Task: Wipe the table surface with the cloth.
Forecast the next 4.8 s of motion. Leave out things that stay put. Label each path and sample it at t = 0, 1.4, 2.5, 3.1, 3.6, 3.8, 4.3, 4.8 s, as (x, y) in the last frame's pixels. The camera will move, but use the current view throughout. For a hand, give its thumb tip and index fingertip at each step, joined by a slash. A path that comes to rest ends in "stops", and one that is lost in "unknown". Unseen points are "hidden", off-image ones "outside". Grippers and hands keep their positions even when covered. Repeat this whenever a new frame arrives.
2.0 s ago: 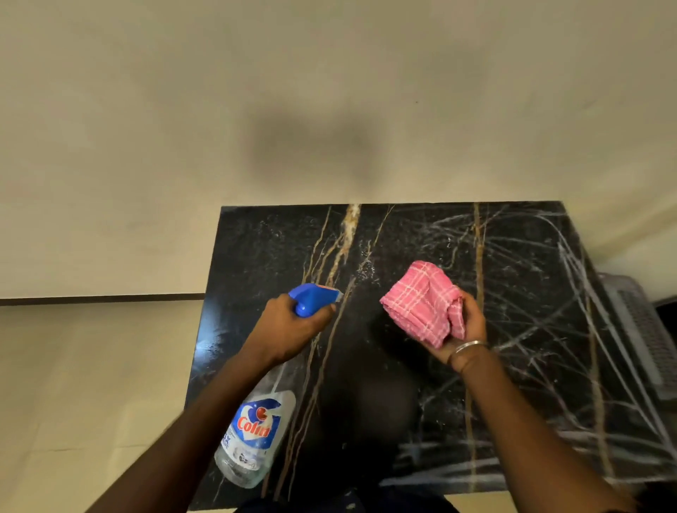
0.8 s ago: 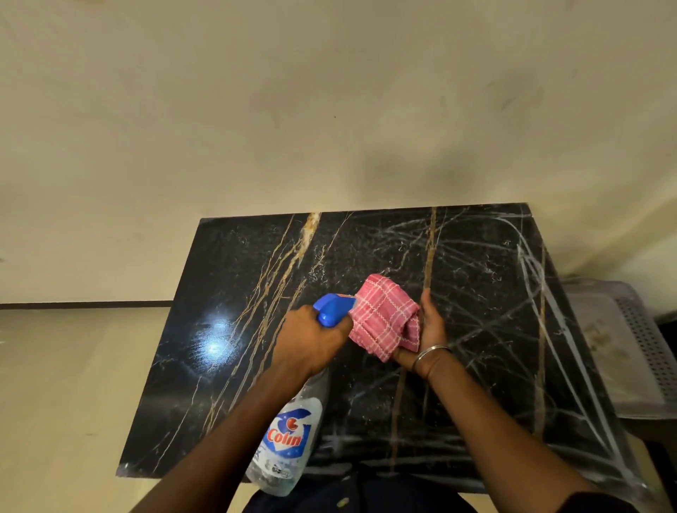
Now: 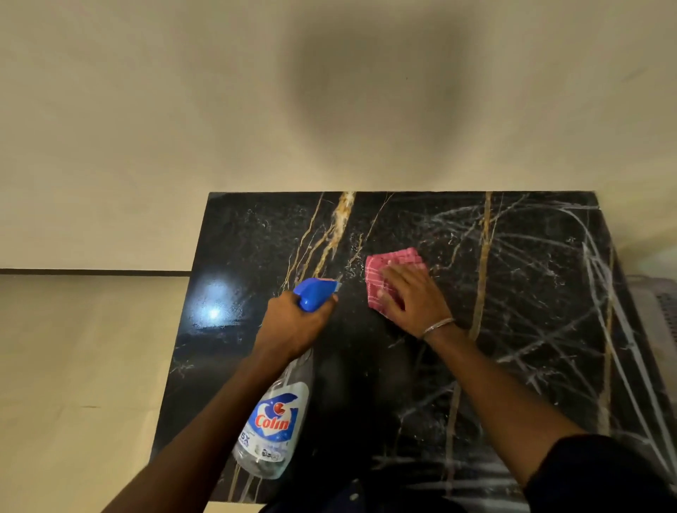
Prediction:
clear Colin spray bottle with blue nozzle: (282, 391) (273, 306) (311, 290) (360, 301) (322, 318) (302, 326) (282, 342) (274, 371)
pink checked cloth: (392, 277) (392, 235) (483, 215) (488, 226) (376, 255) (462, 245) (374, 285) (431, 287)
left hand: (331, 298)/(319, 302) (313, 232)/(305, 243) (350, 215)/(341, 222) (396, 223)/(384, 228) (364, 237)/(355, 242) (351, 244)/(337, 253) (334, 256)/(326, 258) (327, 278)/(319, 281)
right hand: (383, 290)/(387, 265) (385, 241)/(397, 217) (475, 217)/(489, 202) (483, 230)/(492, 211) (371, 266)/(373, 242) (459, 249)/(464, 230) (365, 295)/(370, 270) (415, 292)/(436, 273)

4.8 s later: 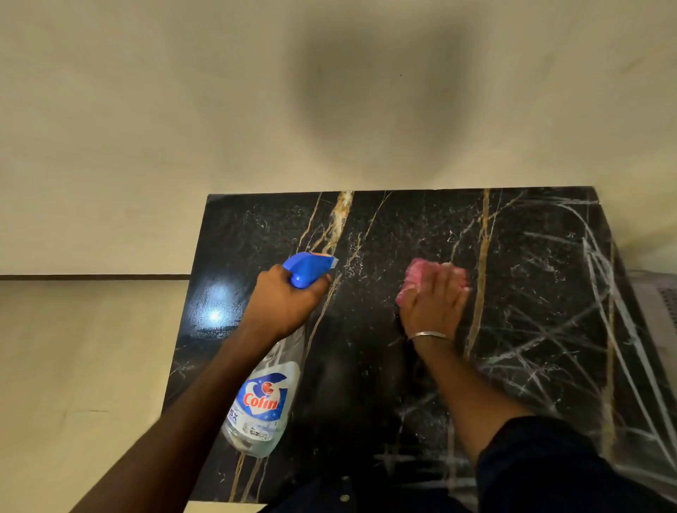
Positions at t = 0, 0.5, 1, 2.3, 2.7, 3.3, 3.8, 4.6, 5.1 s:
clear Colin spray bottle with blue nozzle: (272, 367) (267, 377) (243, 399) (256, 434) (241, 436) (258, 470) outside outside (286, 483)
pink checked cloth: (429, 283) (491, 316) (386, 343) (390, 366) (480, 351) (478, 375) (474, 396) (441, 429) (448, 454)
left hand: (324, 274)/(316, 278) (323, 292)/(317, 294) (307, 313)/(300, 313) (326, 354)/(315, 345) (308, 351)/(297, 350) (317, 366)/(308, 366) (342, 411)/(334, 410) (353, 432)/(341, 426) (360, 417)/(348, 407)
right hand: (414, 289)/(435, 270) (479, 318)/(496, 299) (379, 357)/(385, 323) (374, 382)/(390, 347) (457, 353)/(491, 339) (454, 378)/(485, 353) (459, 410)/(471, 372) (420, 441)/(442, 404) (434, 471)/(456, 433)

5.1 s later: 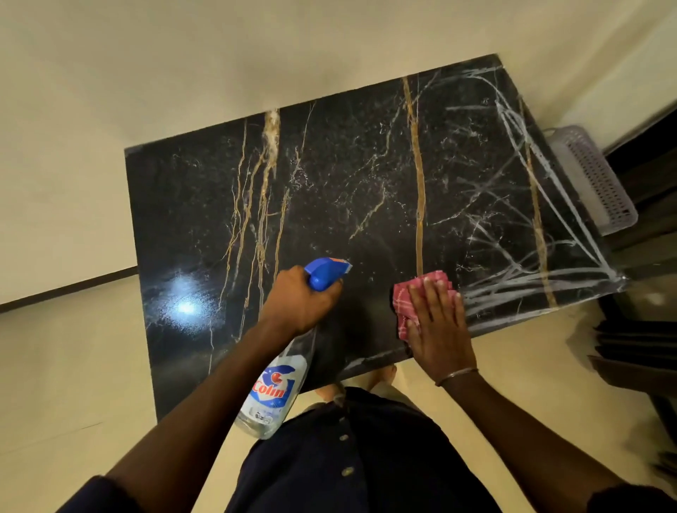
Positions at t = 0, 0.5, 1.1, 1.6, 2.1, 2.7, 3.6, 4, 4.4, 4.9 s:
clear Colin spray bottle with blue nozzle: (286, 358) (279, 352) (274, 332) (346, 289) (372, 267) (405, 261) (428, 276) (413, 283) (397, 272) (415, 263)
pink checked cloth: (422, 304) (356, 331) (378, 300) (423, 274) (499, 200) (530, 188) (531, 216) (486, 282) (545, 257) (559, 250)
left hand: (336, 284)/(324, 284) (336, 279)/(326, 279) (329, 253)/(320, 255) (395, 214)/(385, 218) (426, 187)/(415, 191) (465, 171)/(446, 177) (490, 196)/(469, 205) (477, 211)/(458, 219) (453, 193)/(441, 200) (471, 182)/(454, 189)
right hand: (414, 321)/(424, 285) (351, 358)/(350, 318) (372, 324)/(370, 285) (422, 300)/(413, 267) (506, 194)/(495, 188) (577, 195)/(528, 184) (549, 205)/(531, 198) (486, 309)/(482, 275) (521, 264)/(534, 247) (539, 261)/(551, 240)

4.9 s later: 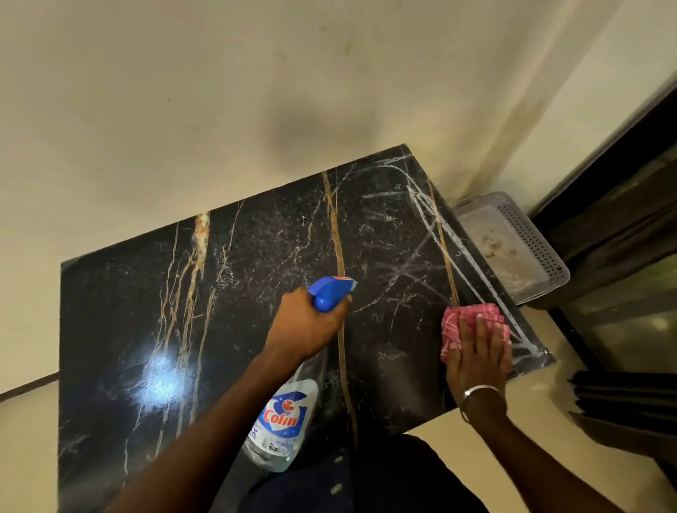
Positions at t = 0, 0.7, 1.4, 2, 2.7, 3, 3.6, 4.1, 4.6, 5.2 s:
clear Colin spray bottle with blue nozzle: (294, 385) (290, 371) (296, 353) (283, 348) (288, 336) (293, 330) (291, 325) (275, 337) (282, 296) (308, 264)
pink checked cloth: (474, 333) (410, 276) (399, 283) (365, 253) (351, 201) (396, 244) (379, 193) (405, 264) (334, 241) (361, 172)
left hand: (345, 297)/(336, 301) (332, 282)/(324, 291) (331, 271)/(324, 277) (307, 261)/(299, 272) (310, 255)/(303, 266) (313, 254)/(307, 263) (315, 244)/(308, 251) (304, 253)/(299, 260) (301, 224)/(296, 228) (317, 197)/(311, 205)
right hand: (455, 347)/(468, 322) (402, 292)/(404, 266) (399, 308)/(392, 278) (363, 273)/(358, 246) (347, 222)/(343, 197) (396, 270)/(386, 241) (376, 211)/(370, 190) (398, 288)/(397, 258) (333, 263)/(321, 245) (348, 183)/(350, 168)

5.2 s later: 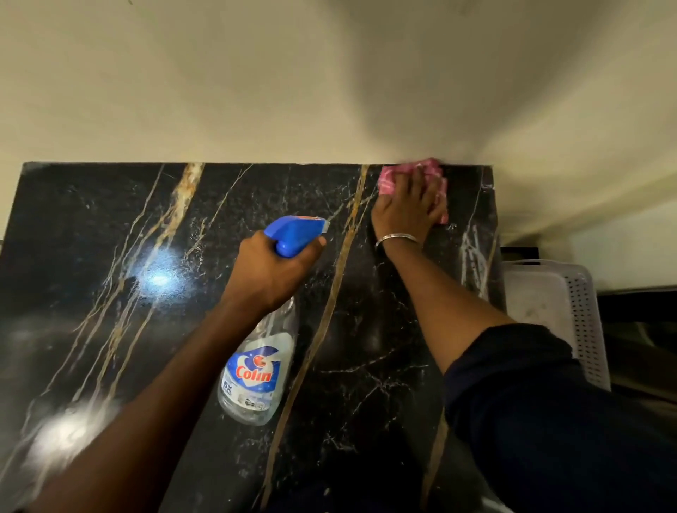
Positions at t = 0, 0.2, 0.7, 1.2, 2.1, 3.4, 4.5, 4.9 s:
clear Colin spray bottle with blue nozzle: (264, 334) (272, 332) (288, 334) (295, 351) (298, 360) (275, 469) (349, 380) (346, 364)
pink checked cloth: (413, 188) (389, 190) (382, 212) (408, 225) (438, 248) (455, 344) (470, 262) (460, 183)
left hand: (318, 237)/(308, 241) (328, 237)/(319, 238) (352, 237)/(345, 235) (365, 249)/(351, 253) (374, 265)/(362, 265) (386, 358)/(365, 350) (429, 296)/(407, 298) (423, 274)/(407, 275)
right hand: (387, 198)/(401, 175) (373, 215)/(370, 192) (367, 243)/(364, 217) (395, 253)/(397, 223) (431, 268)/(427, 241) (495, 352)/(450, 310) (450, 287)/(459, 251) (447, 207)/(448, 181)

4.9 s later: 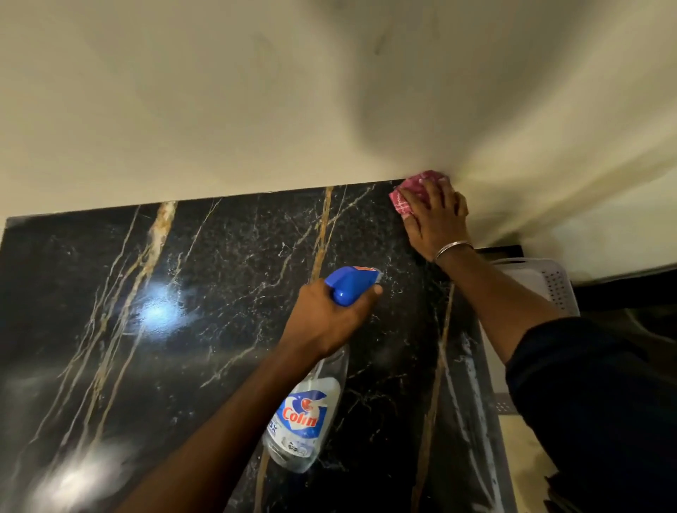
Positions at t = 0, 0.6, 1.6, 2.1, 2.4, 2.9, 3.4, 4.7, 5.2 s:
clear Colin spray bottle with blue nozzle: (312, 381) (328, 392) (317, 443) outside outside outside outside outside outside
pink checked cloth: (419, 195) (449, 340) (437, 285) (443, 393) (433, 429) (455, 463) (407, 489) (458, 498) (465, 367)
left hand: (377, 286)/(366, 289) (403, 301)/(390, 302) (400, 349)/(383, 350) (425, 431)/(412, 425) (412, 479)/(396, 472) outside/(384, 490) outside/(379, 503) outside/(340, 496) (380, 431)/(363, 434)
right hand: (409, 218)/(409, 193) (439, 372)/(431, 338) (425, 310)/(423, 278) (424, 416)/(425, 379) (414, 454)/(417, 413) (436, 489)/(439, 447) outside/(386, 483) outside/(447, 487) (443, 391)/(453, 356)

